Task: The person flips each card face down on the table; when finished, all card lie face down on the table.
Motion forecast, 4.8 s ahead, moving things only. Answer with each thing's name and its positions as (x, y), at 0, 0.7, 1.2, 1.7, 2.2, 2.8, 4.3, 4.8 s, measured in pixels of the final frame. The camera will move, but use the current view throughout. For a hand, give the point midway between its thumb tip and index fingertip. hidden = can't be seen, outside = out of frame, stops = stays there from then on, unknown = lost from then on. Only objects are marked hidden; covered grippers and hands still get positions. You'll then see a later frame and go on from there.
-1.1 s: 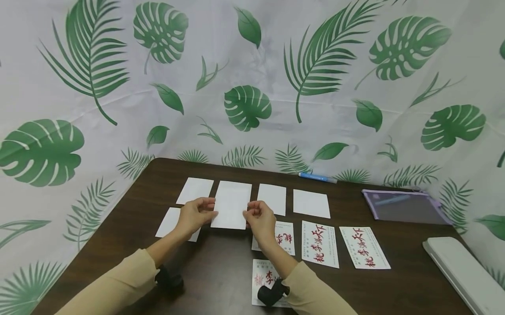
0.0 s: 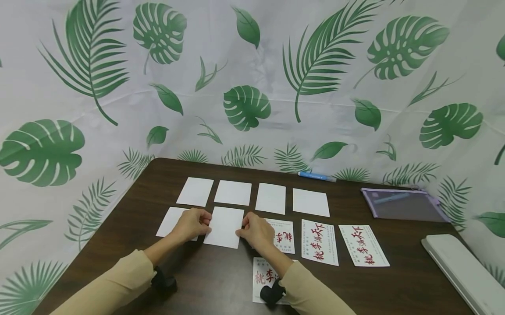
white card with red calligraphy: (275, 236) (275, 236) (273, 235) (273, 235) (273, 231) (270, 215) (268, 209) (266, 227)
left hand: (213, 224) (241, 218) (258, 224) (259, 225) (260, 219) (258, 200) (252, 206) (253, 221)
right hand: (242, 229) (276, 219) (290, 225) (293, 225) (294, 220) (290, 208) (289, 210) (286, 228)

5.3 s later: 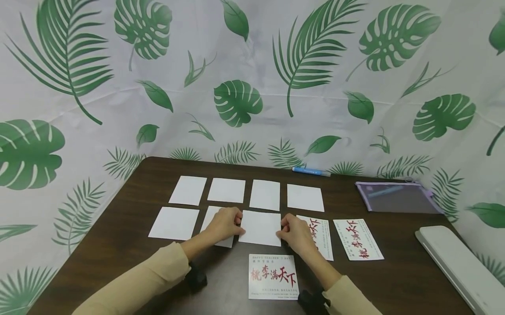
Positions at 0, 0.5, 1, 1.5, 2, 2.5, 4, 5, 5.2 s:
white card with red calligraphy: (314, 238) (314, 238) (313, 238) (313, 237) (314, 233) (305, 228) (299, 203) (304, 228) (304, 231)
left hand: (246, 225) (270, 216) (299, 223) (301, 225) (300, 218) (293, 207) (291, 187) (290, 224) (290, 227)
right hand: (282, 230) (312, 219) (330, 224) (330, 225) (331, 216) (323, 211) (315, 203) (321, 228) (321, 230)

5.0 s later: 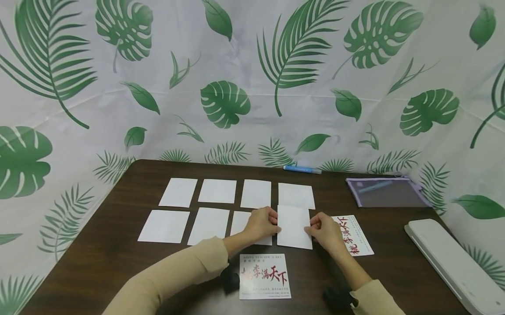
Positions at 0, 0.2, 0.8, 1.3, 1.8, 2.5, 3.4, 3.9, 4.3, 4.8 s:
white card with red calligraphy: (350, 235) (350, 235) (350, 235) (348, 236) (349, 236) (350, 237) (332, 224) (322, 202) (320, 197) (322, 203)
left hand: (281, 223) (281, 226) (291, 219) (327, 222) (332, 224) (332, 225) (318, 204) (315, 189) (324, 180) (309, 200)
right hand: (311, 226) (312, 228) (327, 220) (357, 220) (358, 221) (363, 220) (349, 208) (321, 206) (333, 198) (342, 203)

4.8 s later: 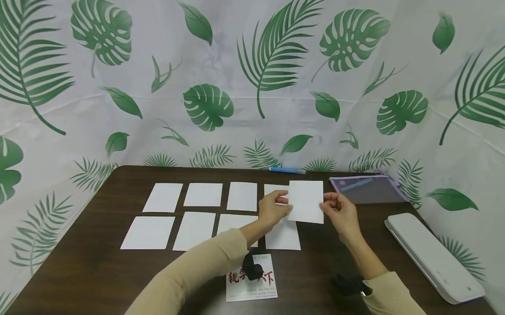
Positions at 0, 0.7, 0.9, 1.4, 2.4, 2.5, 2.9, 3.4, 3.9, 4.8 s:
white card with red calligraphy: (305, 201) (318, 225) (320, 227) stops
white card with red calligraphy: (251, 277) (251, 277) (251, 277) (251, 277) (250, 276) (250, 276) (250, 277) (247, 268) (255, 250) (244, 224)
left hand: (292, 199) (305, 225) (306, 227) (307, 230) (237, 253) (232, 257) (230, 263) (232, 252) (242, 231) (245, 208)
right hand: (324, 201) (333, 221) (334, 223) (335, 226) (273, 254) (271, 256) (269, 258) (270, 251) (275, 229) (264, 225)

